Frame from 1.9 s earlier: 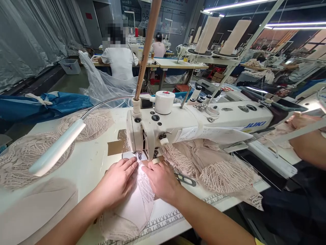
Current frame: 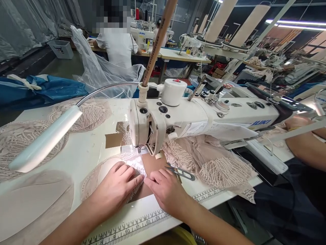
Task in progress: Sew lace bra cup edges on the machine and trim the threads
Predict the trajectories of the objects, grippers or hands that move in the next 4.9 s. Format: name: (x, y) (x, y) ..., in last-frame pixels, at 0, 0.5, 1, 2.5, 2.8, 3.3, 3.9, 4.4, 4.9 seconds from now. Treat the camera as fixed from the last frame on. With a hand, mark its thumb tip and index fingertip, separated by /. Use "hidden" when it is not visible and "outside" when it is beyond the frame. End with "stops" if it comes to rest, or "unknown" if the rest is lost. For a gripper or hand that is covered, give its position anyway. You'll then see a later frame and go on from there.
beige lace bra cup: (113, 180) (113, 180) (112, 180) (111, 153) (111, 150) (108, 157) (119, 183) (119, 176) (118, 168)
left hand: (135, 182)/(144, 177) (136, 181)/(144, 176) (135, 180)/(142, 169) (132, 161)/(142, 159) (130, 156)/(140, 156) (126, 157)/(130, 156) (131, 169)/(139, 165) (128, 165)/(136, 161) (129, 169)/(140, 161)
right hand: (156, 187)/(146, 183) (156, 181)/(146, 179) (156, 183)/(146, 178) (149, 165)/(141, 159) (148, 162)/(138, 153) (149, 162)/(141, 157) (149, 163)/(142, 160) (148, 163)/(141, 160) (146, 167)/(142, 165)

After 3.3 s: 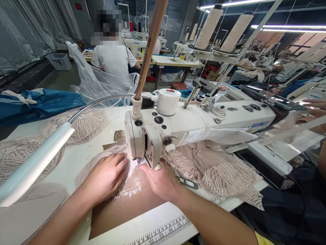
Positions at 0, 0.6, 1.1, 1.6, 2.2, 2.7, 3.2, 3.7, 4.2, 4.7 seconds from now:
beige lace bra cup: (106, 170) (118, 198) (118, 190) (117, 181) (117, 176) (118, 171) (117, 170) (115, 169) (114, 168) (112, 170)
left hand: (125, 169)/(129, 166) (131, 182)/(138, 176) (127, 177)/(136, 171) (128, 181)/(140, 171) (130, 177)/(138, 174) (133, 173)/(141, 169) (134, 177)/(138, 170) (133, 177)/(139, 174) (135, 178)/(140, 174) (134, 180)/(138, 180)
right hand: (149, 172)/(140, 168) (149, 173)/(142, 170) (148, 174)/(141, 171) (146, 178)/(142, 176) (148, 173)/(139, 168) (149, 175)/(142, 172) (148, 169)/(141, 165) (148, 174)/(140, 171) (147, 171)/(139, 166) (149, 172)/(142, 169)

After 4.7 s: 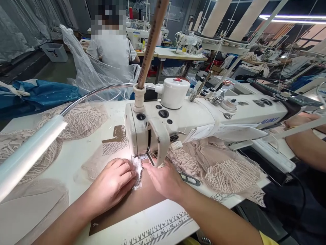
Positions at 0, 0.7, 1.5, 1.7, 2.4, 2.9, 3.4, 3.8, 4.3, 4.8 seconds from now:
beige lace bra cup: (112, 166) (112, 165) (108, 167) (108, 166) (106, 164) (104, 157) (99, 150) (96, 147) stops
beige lace bra cup: (31, 211) (31, 211) (31, 211) (31, 211) (31, 211) (31, 211) (31, 211) (35, 233) (135, 204) (130, 201)
left hand: (135, 177)/(138, 177) (137, 174)/(140, 171) (132, 172)/(134, 176) (132, 172)/(131, 178) (134, 172)/(139, 169) (125, 161)/(132, 159) (105, 159)/(111, 151) (1, 232)/outside (128, 188)/(137, 169) (135, 183)/(138, 176)
right hand: (151, 169)/(143, 166) (149, 175)/(144, 174) (141, 171)/(139, 166) (142, 169)/(141, 172) (149, 170)/(139, 165) (147, 170)/(139, 165) (149, 169)/(139, 167) (149, 171)/(139, 169) (145, 186)/(143, 190) (142, 182)/(145, 181)

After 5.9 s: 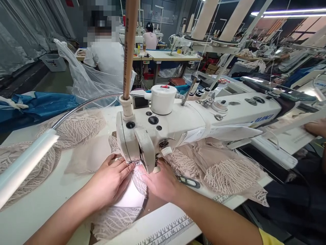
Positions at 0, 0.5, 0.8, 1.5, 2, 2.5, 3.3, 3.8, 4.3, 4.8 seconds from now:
beige lace bra cup: (121, 201) (115, 198) (114, 197) (113, 194) (114, 194) (114, 193) (115, 183) (116, 176) (115, 172) (116, 175)
left hand: (127, 175)/(130, 177) (131, 182)/(138, 175) (131, 181)/(136, 176) (130, 181)/(138, 177) (129, 180)/(138, 177) (131, 179)/(139, 175) (130, 175)/(140, 171) (127, 173)/(134, 170) (127, 177)/(128, 181) (125, 173)/(118, 185)
right hand: (145, 174)/(141, 169) (149, 179)/(141, 179) (148, 178)/(142, 177) (149, 177)/(139, 174) (150, 178)/(140, 177) (150, 178)/(141, 177) (146, 173)/(138, 168) (148, 172)/(137, 168) (150, 173)/(140, 170) (149, 177)/(136, 171)

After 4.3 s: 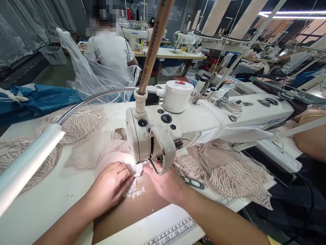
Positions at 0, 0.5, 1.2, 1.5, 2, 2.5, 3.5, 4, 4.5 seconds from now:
left hand: (131, 176)/(132, 180) (130, 172)/(122, 184) (132, 184)/(142, 174) (133, 183)/(141, 172) (131, 188)/(139, 181) (132, 180)/(126, 191) (124, 174)/(118, 186) (127, 188)/(134, 188) (131, 192)/(139, 186)
right hand: (154, 173)/(144, 169) (153, 176)/(140, 170) (155, 180)/(142, 174) (155, 175)/(141, 165) (157, 185)/(141, 185) (157, 185)/(142, 186) (146, 188)/(140, 187) (144, 198)/(130, 195) (155, 184)/(146, 183)

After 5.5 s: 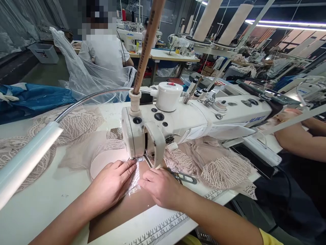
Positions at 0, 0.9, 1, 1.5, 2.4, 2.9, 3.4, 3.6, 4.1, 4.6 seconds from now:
beige lace bra cup: (113, 167) (112, 162) (112, 161) (111, 159) (112, 188) (111, 187) (112, 178) (111, 176) (112, 182) (114, 181)
left hand: (131, 178)/(137, 173) (128, 172)/(136, 171) (127, 170)/(133, 172) (124, 168)/(129, 169) (134, 178)/(137, 175) (133, 177)/(136, 172) (124, 188)/(124, 195) (122, 172)/(111, 185) (124, 203)/(121, 206) (131, 185)/(137, 181)
right hand: (152, 186)/(145, 188) (151, 173)/(140, 166) (150, 172)/(139, 164) (149, 171)/(138, 163) (148, 172)/(142, 173) (149, 173)/(140, 171) (151, 174)/(143, 171) (137, 204)/(135, 174) (141, 194)/(142, 193) (154, 191)/(149, 191)

